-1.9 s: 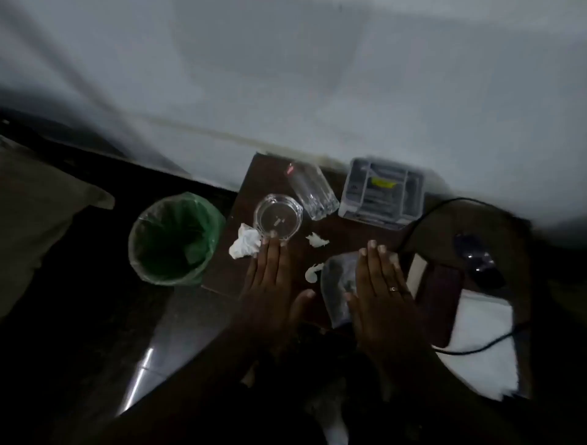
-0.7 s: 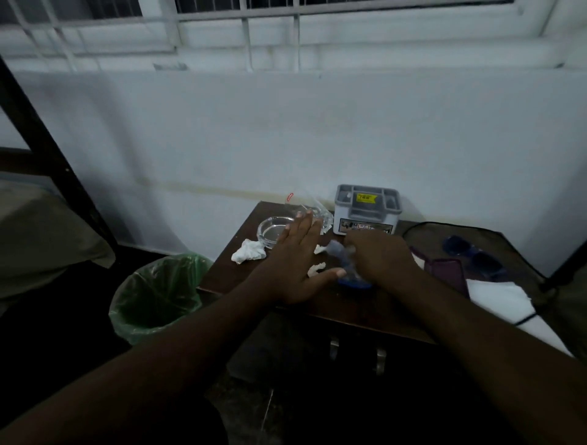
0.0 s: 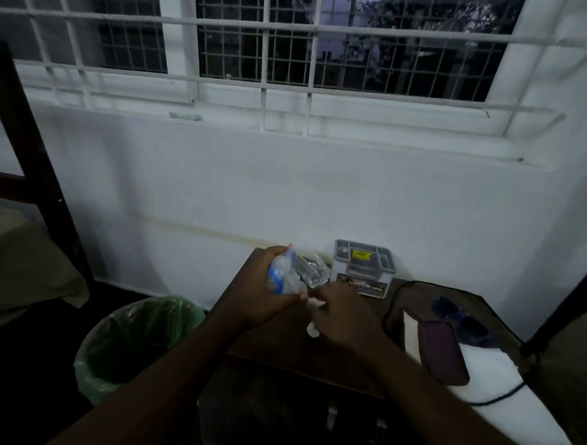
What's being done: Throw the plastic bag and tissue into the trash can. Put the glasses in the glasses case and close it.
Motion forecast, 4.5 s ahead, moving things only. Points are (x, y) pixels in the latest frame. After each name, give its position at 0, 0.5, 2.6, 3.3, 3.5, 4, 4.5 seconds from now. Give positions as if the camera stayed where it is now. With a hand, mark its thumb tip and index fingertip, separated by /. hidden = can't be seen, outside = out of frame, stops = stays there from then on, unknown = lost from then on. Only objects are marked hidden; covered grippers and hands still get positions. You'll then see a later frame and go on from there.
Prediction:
clear plastic bag with blue edge: (284, 274) (252, 263) hidden hidden hidden hidden hidden
maroon glasses case: (437, 350) (437, 350) (437, 350) (437, 350) (437, 350) (437, 350) (401, 315)
left hand: (307, 295)/(293, 251) (275, 283)/(257, 244) (137, 288)/(138, 292) (287, 247)/(293, 258) (342, 258)/(343, 265) (401, 306)/(391, 305) (378, 298)/(389, 298)
right hand: (311, 302)/(315, 306) (320, 303)/(313, 294) (148, 305)/(149, 307) (292, 274)/(291, 268) (375, 287)/(373, 276) (441, 332)/(443, 325) (424, 269)/(423, 281)

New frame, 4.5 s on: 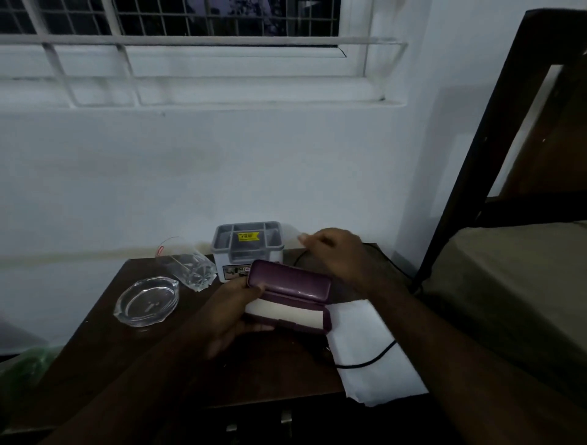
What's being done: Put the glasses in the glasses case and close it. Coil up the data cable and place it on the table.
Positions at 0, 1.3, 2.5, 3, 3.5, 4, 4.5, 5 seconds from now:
maroon glasses case: (288, 295) (214, 304) (224, 323) (255, 338) (362, 259) (368, 277) stops
black data cable: (369, 362) (369, 362) (369, 362) (369, 362) (369, 362) (369, 362) (305, 253) (289, 236)
left hand: (263, 284)/(273, 281) (212, 277)/(234, 286) (230, 295)/(231, 287) (247, 293)/(253, 294) (252, 301)/(254, 296) (254, 302)/(256, 298) (255, 307)/(259, 303) (283, 286)/(265, 242)
right hand: (300, 240)/(306, 251) (249, 297)/(242, 285) (275, 288)/(286, 265) (288, 326)/(302, 314) (349, 273)/(381, 254) (312, 275)/(329, 269) (280, 292)/(290, 289) (301, 229)/(294, 215)

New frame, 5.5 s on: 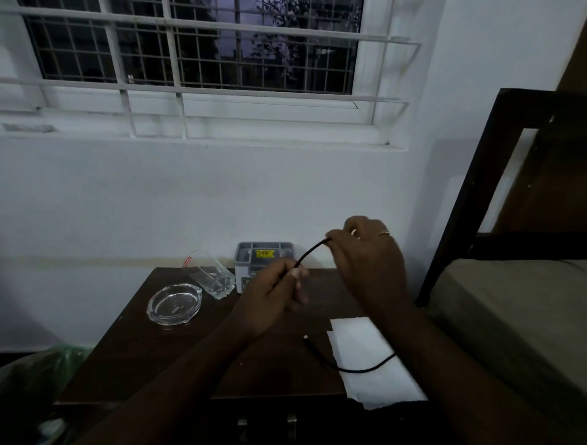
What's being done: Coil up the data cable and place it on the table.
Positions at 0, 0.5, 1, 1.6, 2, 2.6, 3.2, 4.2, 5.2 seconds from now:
black data cable: (317, 245) (263, 274) (276, 292) (241, 280) (251, 288) (237, 234) (239, 281) (263, 293) (255, 290)
left hand: (295, 268)/(306, 276) (244, 232)/(249, 228) (279, 289)/(291, 296) (230, 239)/(245, 246) (260, 256)/(264, 277) (203, 213)/(211, 228) (245, 256)/(254, 271) (257, 257)/(263, 284) (262, 258)/(258, 275)
right hand: (337, 240)/(336, 239) (275, 298)/(273, 297) (289, 268)/(283, 269) (258, 315)/(264, 326) (256, 302)/(252, 311) (277, 290)/(272, 298) (254, 267)/(244, 279) (284, 265)/(277, 264) (269, 284)/(277, 272)

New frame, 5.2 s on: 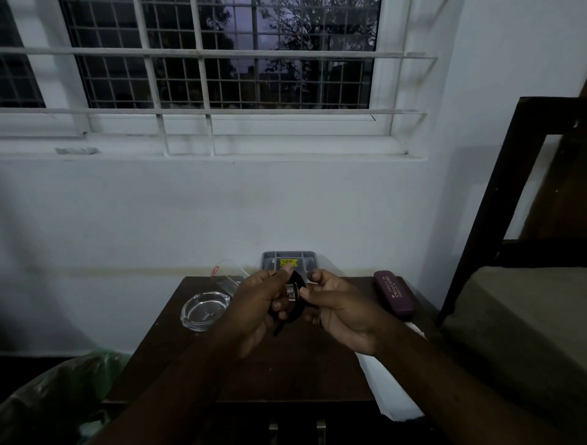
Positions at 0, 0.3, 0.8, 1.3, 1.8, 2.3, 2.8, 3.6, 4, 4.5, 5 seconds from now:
black data cable: (290, 295) (284, 297) (280, 295) (279, 299) (282, 301) (288, 293) (293, 301) (294, 300) (323, 313) (358, 305) (360, 290)
left hand: (291, 266)/(288, 282) (285, 271)/(286, 289) (289, 275)/(279, 289) (276, 267)/(273, 284) (271, 271)/(278, 284) (292, 282)/(292, 287) (291, 291)/(299, 282) (285, 293)/(292, 297) (314, 318)/(323, 313) (347, 318)/(354, 307) (361, 307)/(365, 288)
right hand: (299, 291)/(305, 280) (287, 301)/(291, 305) (293, 288)/(289, 306) (306, 291)/(305, 295) (298, 294)/(285, 291) (300, 287)/(306, 274) (308, 300)/(297, 291) (309, 307)/(307, 290) (340, 316)/(340, 303) (375, 309)/(364, 302) (371, 291)/(369, 283)

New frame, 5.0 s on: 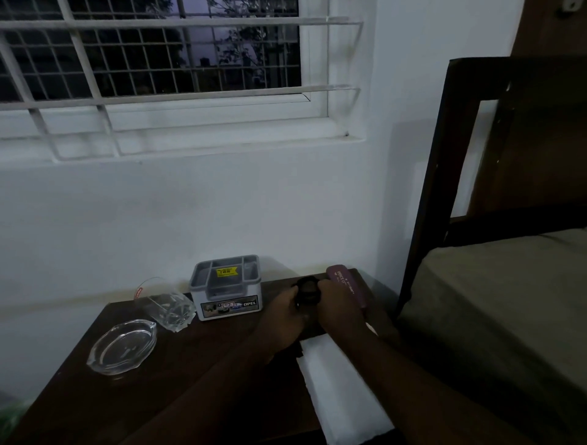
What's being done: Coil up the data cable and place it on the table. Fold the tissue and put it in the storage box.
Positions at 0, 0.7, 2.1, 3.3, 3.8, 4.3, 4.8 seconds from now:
grey plastic storage box: (227, 287) (227, 287) (224, 346) stops
white tissue sheet: (341, 388) (341, 388) (351, 366) (356, 362) (356, 362) (353, 366) (352, 364)
left hand: (306, 314)/(310, 290) (208, 292)/(204, 288) (358, 407)/(346, 388) (326, 389)/(343, 368) (328, 389)/(341, 367) (335, 387)/(312, 326) (333, 385)/(311, 328)
right hand: (319, 292)/(318, 282) (246, 316)/(253, 272) (366, 371)/(366, 356) (376, 336)/(369, 327) (377, 336)/(368, 336) (383, 369)/(370, 363) (383, 347)/(368, 354)

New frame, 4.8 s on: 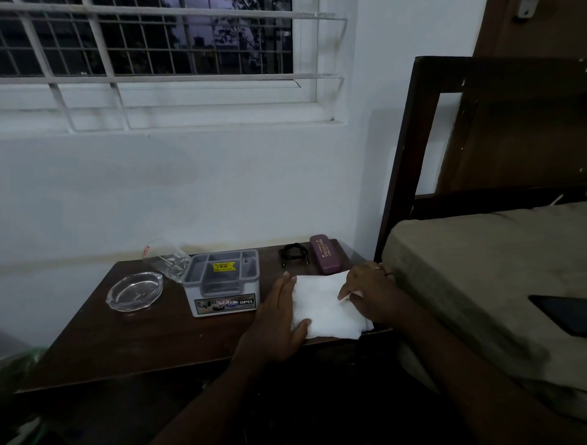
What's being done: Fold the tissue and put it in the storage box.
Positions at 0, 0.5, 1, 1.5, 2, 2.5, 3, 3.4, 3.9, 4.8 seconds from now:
white tissue sheet: (325, 306) (327, 305) (329, 301) (274, 244) (259, 240) (251, 230) (256, 253) stops
white tissue sheet: hidden hidden hidden (321, 310) (321, 310) (321, 310) (321, 310) (332, 304) (338, 301) (331, 305)
left hand: (308, 318)/(293, 276) (311, 310)/(305, 314) (307, 302)/(309, 298) (260, 242)/(259, 235) (215, 219)/(211, 235) (223, 250)/(222, 257) (259, 262)/(259, 259) (297, 298)/(304, 298) (305, 302)/(305, 297) (292, 298)/(301, 293)
right hand: (350, 292)/(338, 297) (335, 329)/(336, 326) (338, 327)/(332, 307) (266, 291)/(268, 204) (262, 230)/(269, 226) (250, 235)/(255, 229) (312, 236)/(318, 247) (351, 286)/(355, 290) (350, 276)/(348, 277) (359, 320)/(355, 319)

